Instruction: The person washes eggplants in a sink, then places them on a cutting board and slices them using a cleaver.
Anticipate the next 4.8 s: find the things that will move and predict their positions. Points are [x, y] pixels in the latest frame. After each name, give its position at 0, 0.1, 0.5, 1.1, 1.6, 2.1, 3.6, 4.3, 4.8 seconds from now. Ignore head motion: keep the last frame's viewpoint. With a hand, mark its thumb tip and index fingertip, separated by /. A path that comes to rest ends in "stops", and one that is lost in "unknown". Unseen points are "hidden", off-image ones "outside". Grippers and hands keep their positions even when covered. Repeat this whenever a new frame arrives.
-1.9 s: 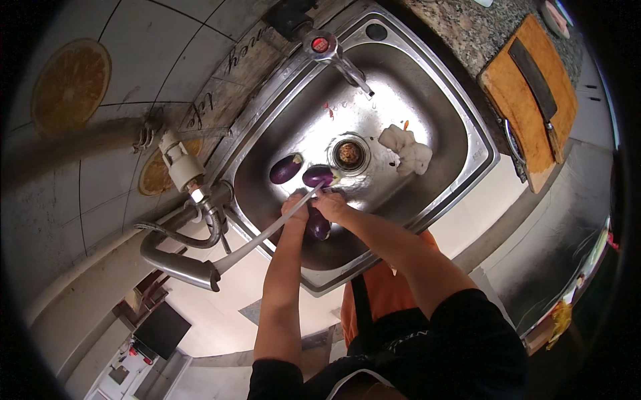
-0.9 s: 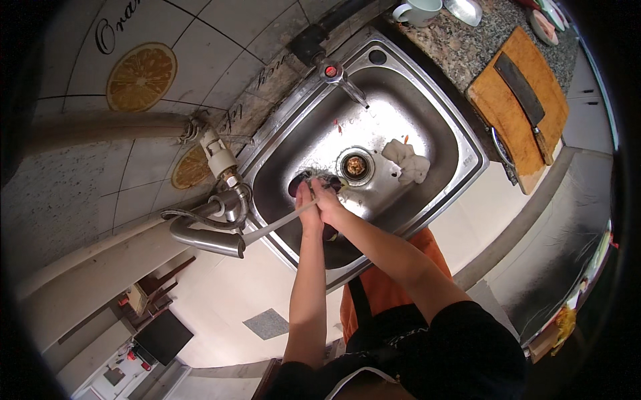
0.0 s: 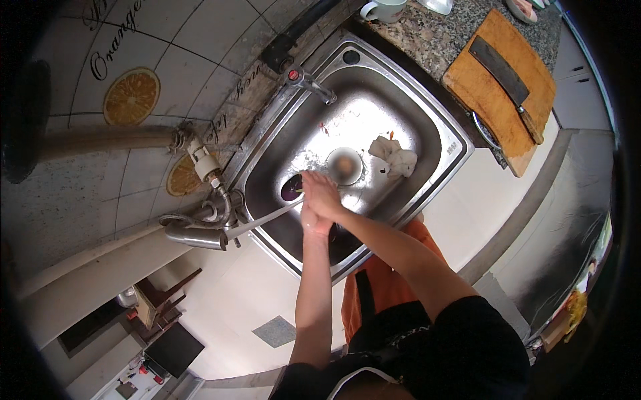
eggplant stem trimmings: [309, 199] [310, 199] [313, 203] [307, 204] [302, 204] [300, 200] hidden [286, 181] [301, 185]
left hand: [302, 190]/[306, 176] [301, 187]/[306, 176] [291, 197]/[297, 183] [295, 192]/[293, 184] [294, 199]/[298, 194] [276, 202]/[286, 188] [294, 188]/[309, 176] [279, 168]/[285, 173] [292, 161]/[298, 170]
right hand: [303, 187]/[302, 177] [296, 197]/[297, 183] [314, 184]/[302, 190] [299, 182]/[293, 189] [298, 196]/[293, 201] [298, 182]/[292, 187] [278, 194]/[280, 185] [551, 107]/[550, 101] [470, 109]/[465, 108]

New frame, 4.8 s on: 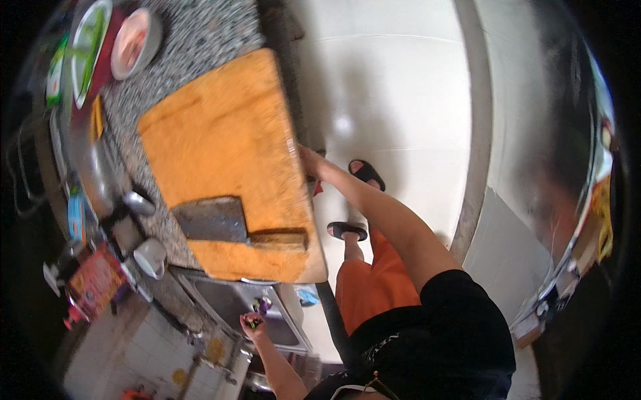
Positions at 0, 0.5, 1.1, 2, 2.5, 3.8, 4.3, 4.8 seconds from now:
eggplant stem trimmings: [252, 323] [291, 330] [257, 275] [222, 319] [368, 393] [132, 135] [140, 122] [125, 170]
large steel bowl: hidden hidden hidden [428, 121] [377, 284] [108, 162] [117, 153] [112, 174]
wooden cutting board: [232, 170] [232, 170] [232, 170] [232, 170] [232, 170] [232, 170] [240, 226] [224, 259]
left hand: [239, 316]/[244, 320] [274, 327]/[280, 330] [263, 272]/[259, 271] [205, 300]/[206, 298] [413, 274]/[365, 237] [315, 253]/[320, 260] [305, 270]/[308, 269] [283, 288]/[286, 282]
right hand: [281, 159]/[286, 145] [308, 175]/[310, 160] [351, 155]/[349, 138] [487, 136]/[489, 112] [480, 229]/[483, 198] [157, 115]/[155, 100] [161, 97]/[164, 87] [250, 227]/[233, 218]

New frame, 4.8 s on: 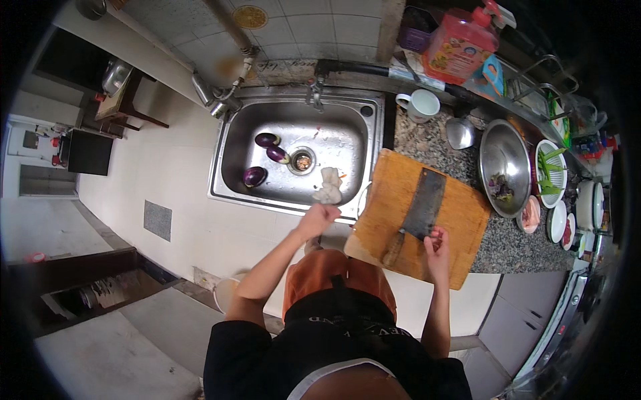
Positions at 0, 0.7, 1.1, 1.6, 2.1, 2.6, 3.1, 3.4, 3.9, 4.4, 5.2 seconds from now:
purple eggplant: [277, 154] [277, 154] [281, 158] [284, 154] [283, 145] [270, 151] [281, 155] [287, 155] [274, 150] [277, 145] [286, 167]
purple eggplant: [267, 140] [267, 140] [267, 140] [267, 140] [267, 140] [267, 140] [285, 161] [305, 160] [281, 159] [273, 155] [273, 155]
steel faucet lever: [217, 110] hidden hidden [227, 113] [230, 116] [230, 116] [230, 116] [230, 116] [230, 116] [224, 112] [224, 111]
left hand: [338, 215]/[337, 214] [275, 186]/[267, 169] [285, 167]/[287, 157] [286, 164]/[282, 158] [277, 144]/[283, 144] [269, 146]/[277, 142] [292, 166]/[287, 153] [294, 149]/[305, 149] [273, 159]/[269, 157] [223, 123]/[228, 122] [290, 161]/[290, 157]
right hand: [428, 239]/[435, 229] [375, 227]/[380, 219] [346, 198]/[348, 187] [216, 137]/[221, 115] [233, 148]/[230, 126] [267, 149]/[275, 145] [287, 161]/[293, 153] [297, 152]/[301, 149] [286, 143]/[282, 147] [280, 138]/[287, 140] [309, 185]/[326, 160]

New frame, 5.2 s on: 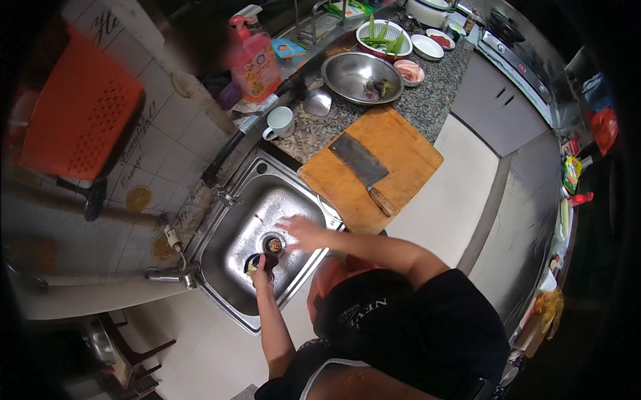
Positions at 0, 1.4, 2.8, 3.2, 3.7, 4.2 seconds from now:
purple eggplant: [266, 261] [367, 195] [368, 198] [367, 201] [373, 203] [364, 203]
cleaver with wooden handle: [360, 161] [381, 168] [363, 179] [355, 166] [384, 149] [384, 149]
left hand: [263, 255]/[260, 255] [370, 200]/[362, 193] [373, 209]/[367, 202] [376, 210]/[365, 204] [379, 212]/[359, 197] [358, 199]/[346, 199]
right hand: [290, 250]/[277, 225] [426, 180]/[425, 174] [408, 189]/[408, 186] [398, 173]/[399, 173] [422, 162]/[423, 158] [420, 164]/[419, 159]

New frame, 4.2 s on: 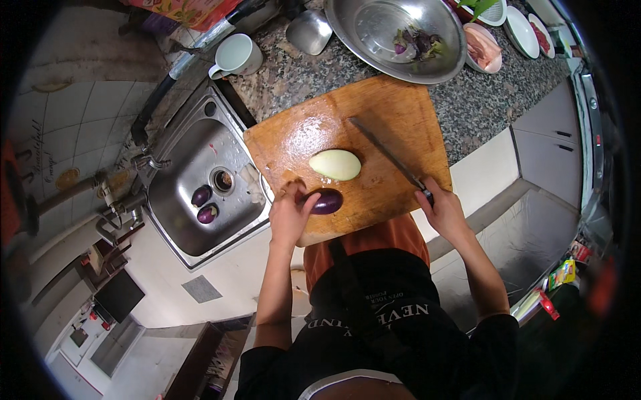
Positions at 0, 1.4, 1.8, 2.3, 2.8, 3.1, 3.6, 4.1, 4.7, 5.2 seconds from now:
purple eggplant: [322, 201] [322, 163] [322, 163] [323, 171] [322, 165] [321, 167] stops
cleaver with wooden handle: [383, 149] [344, 182] [337, 176] [346, 174] [335, 179] [324, 159] [341, 184] [314, 155] [338, 187] [313, 151]
left hand: [316, 194]/[303, 186] [316, 180]/[316, 167] [318, 181]/[317, 169] [318, 179]/[316, 167] [315, 181]/[313, 168] [322, 179]/[317, 169] [314, 181]/[314, 166] [320, 178]/[317, 170] [310, 181]/[312, 168] [316, 177]/[316, 169]
right hand: [419, 195]/[424, 183] [377, 224]/[371, 196] [371, 215]/[364, 190] [380, 209]/[374, 186] [369, 216]/[363, 190] [358, 193]/[353, 168] [376, 222]/[370, 196] [353, 190]/[349, 166] [375, 224]/[369, 198] [353, 188]/[349, 164]

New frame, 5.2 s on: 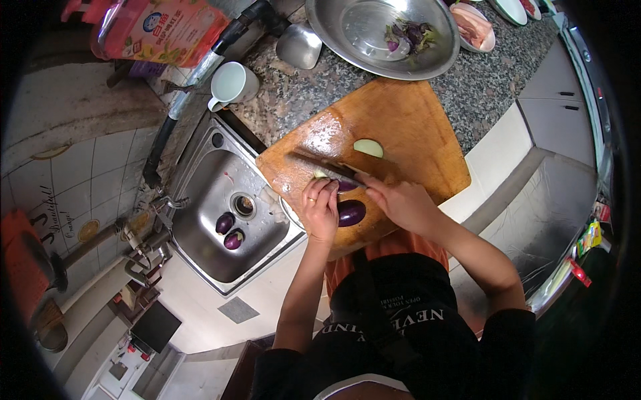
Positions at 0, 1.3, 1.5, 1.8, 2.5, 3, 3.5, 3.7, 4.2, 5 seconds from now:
purple eggplant: [339, 184] [333, 183] [333, 183] [333, 182] [337, 186] [336, 185] [335, 186] [336, 186] [333, 186] [324, 181]
cleaver with wooden handle: [327, 167] [351, 199] [354, 201] [338, 192] [350, 200] [328, 185] [344, 198] [343, 197] [315, 172] [338, 182]
left hand: [335, 190]/[333, 183] [329, 194]/[327, 185] [331, 195]/[328, 184] [332, 195]/[328, 184] [329, 195]/[326, 185] [329, 193]/[328, 186] [330, 195]/[328, 188] [330, 195]/[328, 187] [330, 190]/[329, 186] [324, 188]/[317, 179]
right hand: [373, 197]/[365, 174] [393, 228]/[384, 204] [395, 231]/[387, 207] [378, 222]/[370, 199] [393, 229]/[385, 206] [367, 212]/[360, 192] [388, 227]/[380, 206] [385, 228]/[379, 207] [358, 198]/[351, 182] [380, 213]/[374, 196]

